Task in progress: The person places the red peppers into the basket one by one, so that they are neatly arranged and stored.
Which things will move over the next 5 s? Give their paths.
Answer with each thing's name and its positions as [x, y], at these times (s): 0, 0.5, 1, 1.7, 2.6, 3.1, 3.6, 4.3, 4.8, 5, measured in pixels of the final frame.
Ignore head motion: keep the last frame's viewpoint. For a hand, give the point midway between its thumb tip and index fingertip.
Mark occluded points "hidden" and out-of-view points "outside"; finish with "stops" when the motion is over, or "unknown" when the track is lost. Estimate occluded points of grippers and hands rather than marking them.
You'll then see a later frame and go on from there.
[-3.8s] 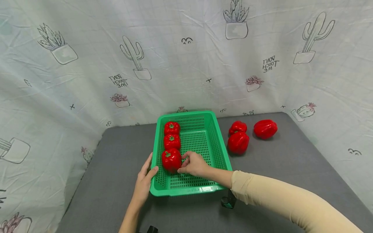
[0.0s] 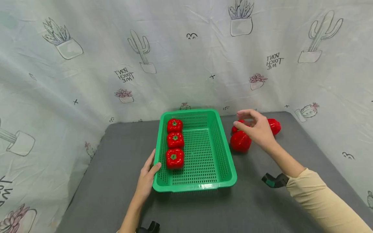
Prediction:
red bell pepper: [240, 141] [240, 141] [243, 143] [252, 147] [255, 147] [253, 145] [236, 110] [191, 119] [191, 125] [191, 125]
right hand: [235, 121] [234, 138] [240, 141] [247, 147] [251, 145] [250, 143] [235, 105] [189, 115] [189, 121] [190, 121]

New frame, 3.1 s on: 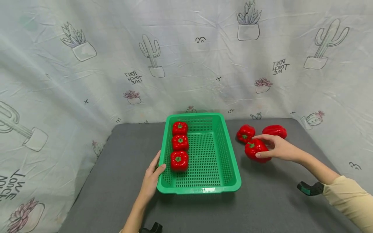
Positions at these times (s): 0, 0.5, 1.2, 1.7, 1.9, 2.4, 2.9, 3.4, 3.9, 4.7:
red bell pepper: [258, 150] [241, 114] [196, 122] [196, 127] [196, 128] stops
right hand: [255, 148] [240, 109] [194, 118] [195, 123] [195, 124] [195, 127] stops

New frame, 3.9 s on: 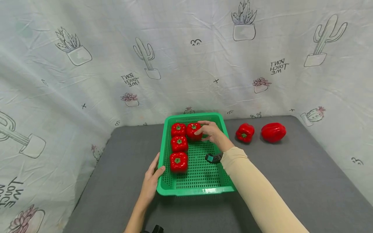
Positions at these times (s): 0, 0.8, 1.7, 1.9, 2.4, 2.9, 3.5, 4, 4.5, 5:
red bell pepper: [273, 132] [273, 132] [273, 132] [273, 132] [273, 132] [273, 132] [270, 132] [271, 133] [268, 132] [262, 131]
right hand: [194, 128] [195, 128] [195, 126] [197, 117] [252, 119] [266, 130] [267, 133] [267, 134] [262, 133] [255, 132]

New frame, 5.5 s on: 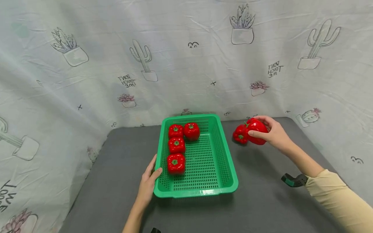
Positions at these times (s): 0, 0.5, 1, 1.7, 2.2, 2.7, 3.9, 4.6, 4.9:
red bell pepper: [256, 131] [236, 132] [203, 127] [193, 128] [195, 133] [195, 139] [197, 146] stops
right hand: [251, 125] [231, 124] [197, 119] [190, 122] [193, 130] [193, 135] [196, 144] stops

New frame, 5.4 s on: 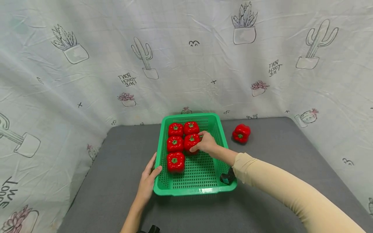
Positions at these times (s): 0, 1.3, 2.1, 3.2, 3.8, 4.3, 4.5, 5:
red bell pepper: [192, 144] [193, 145] [194, 144] [201, 146] [199, 147] [201, 143] [198, 145] [196, 144]
right hand: [192, 143] [192, 143] [192, 143] [202, 141] [201, 147] [199, 142] stops

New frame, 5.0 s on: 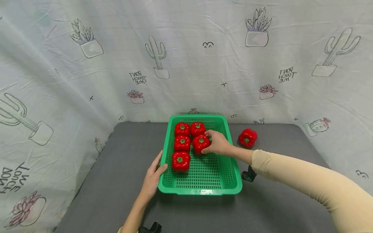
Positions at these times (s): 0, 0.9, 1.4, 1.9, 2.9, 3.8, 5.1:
right hand: [202, 143] [200, 145] [199, 148] [207, 133] [249, 137] [247, 141] [250, 139]

